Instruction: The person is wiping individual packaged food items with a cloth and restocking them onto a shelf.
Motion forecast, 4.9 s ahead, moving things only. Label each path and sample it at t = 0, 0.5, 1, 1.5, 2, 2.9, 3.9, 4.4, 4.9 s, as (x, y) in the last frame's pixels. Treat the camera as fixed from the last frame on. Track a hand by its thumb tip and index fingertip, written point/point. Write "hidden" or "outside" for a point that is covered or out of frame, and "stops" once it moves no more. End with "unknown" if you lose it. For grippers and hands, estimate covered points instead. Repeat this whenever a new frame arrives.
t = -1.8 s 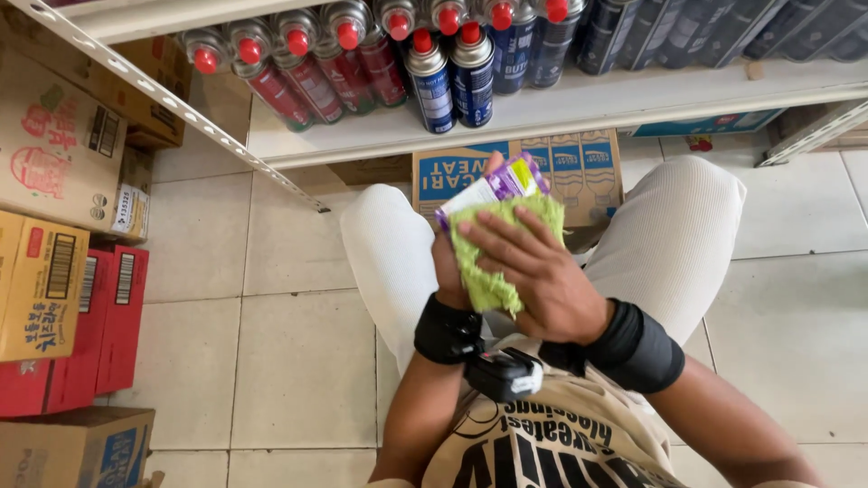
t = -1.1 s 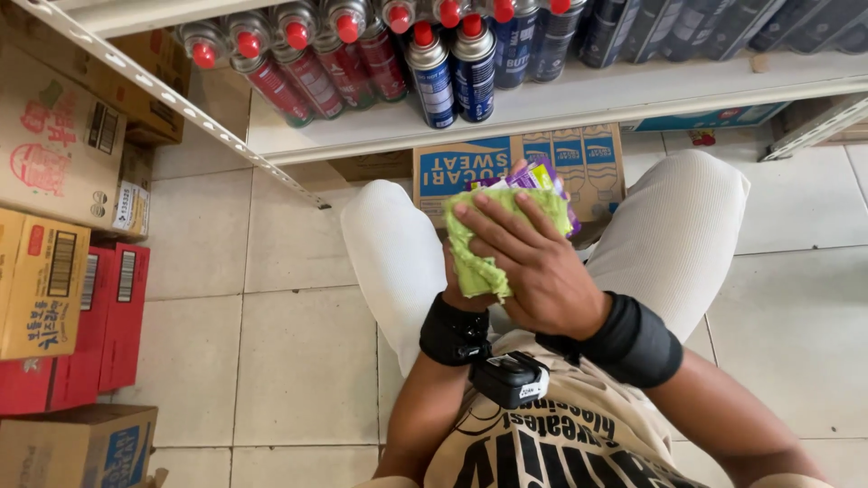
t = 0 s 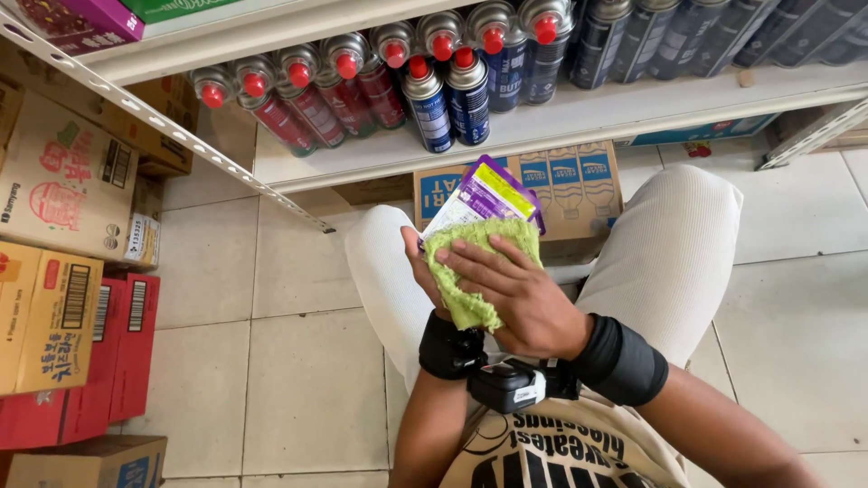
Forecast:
green cleaning cloth: (477, 267) (568, 209) (624, 145) hidden hidden hidden (629, 255) (678, 260) (685, 262)
purple food packet: (479, 210) (460, 238) (559, 158) hidden hidden hidden hidden hidden hidden
purple food packet: hidden (514, 230) (514, 230) (514, 230) (514, 230) (514, 230) (514, 230) (514, 230) (534, 233)
left hand: (408, 232)/(483, 205) (403, 270)/(439, 180) (526, 193)/(575, 131) (487, 6)/outside (509, 0)/outside (515, 4)/outside unknown
right hand: (498, 317)/(467, 276) (585, 190)/(564, 179) (591, 157)/(575, 143) unknown

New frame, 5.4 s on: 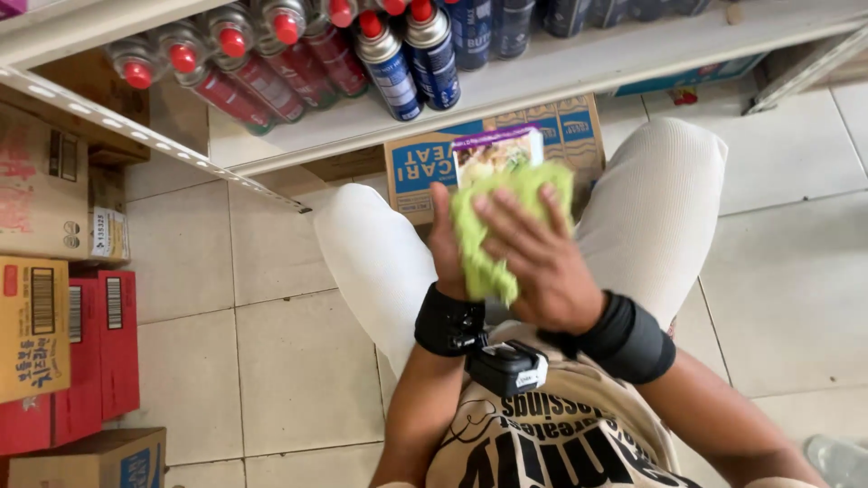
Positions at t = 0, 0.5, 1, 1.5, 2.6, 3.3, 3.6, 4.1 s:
green cleaning cloth: (507, 226) (478, 260) (450, 273) (459, 260) (486, 258) (537, 179) (491, 174) (482, 183)
purple food packet: (498, 169) (467, 185) (453, 193) (442, 192) (448, 202) (444, 209) (453, 218) (438, 216)
left hand: (437, 185)/(507, 170) (383, 188)/(472, 153) (351, 188)/(450, 135) (340, 193)/(445, 135) (341, 194)/(452, 141) (346, 199)/(442, 149) (361, 202)/(452, 153) (353, 210)/(444, 165)
right hand: (519, 279)/(491, 236) (504, 301)/(468, 260) (482, 310)/(445, 272) (483, 305)/(454, 266) (505, 294)/(480, 274) (520, 232)/(503, 188) (480, 244)/(462, 190) (463, 241)/(458, 185)

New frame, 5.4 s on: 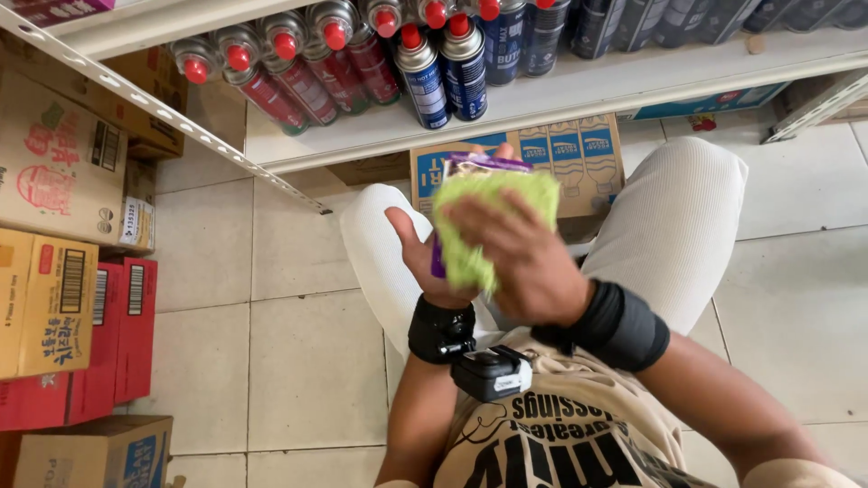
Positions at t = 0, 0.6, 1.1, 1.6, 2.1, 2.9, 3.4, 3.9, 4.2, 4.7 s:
green cleaning cloth: (491, 224) (492, 269) (492, 248) (580, 219) (495, 263) (504, 211) (491, 232) (490, 258) (508, 214) (505, 204)
purple food packet: (475, 214) (463, 209) (468, 216) (515, 218) (493, 190) (485, 188) (482, 189) (470, 187) (479, 191) (460, 206)
left hand: (384, 207)/(479, 155) (370, 213)/(462, 148) (390, 217)/(470, 176) (488, 237)/(501, 192) (399, 210)/(492, 185) (416, 202)/(486, 171) (394, 202)/(481, 172) (418, 214)/(460, 171) (432, 214)/(474, 181) (416, 226)/(456, 178)
right hand: (497, 275)/(467, 234) (520, 300)/(477, 268) (498, 307)/(482, 245) (555, 202)/(550, 187) (521, 296)/(484, 261) (486, 265)/(481, 217) (479, 284)/(469, 231) (501, 293)/(484, 257) (488, 261)/(490, 212) (491, 240)/(503, 187)

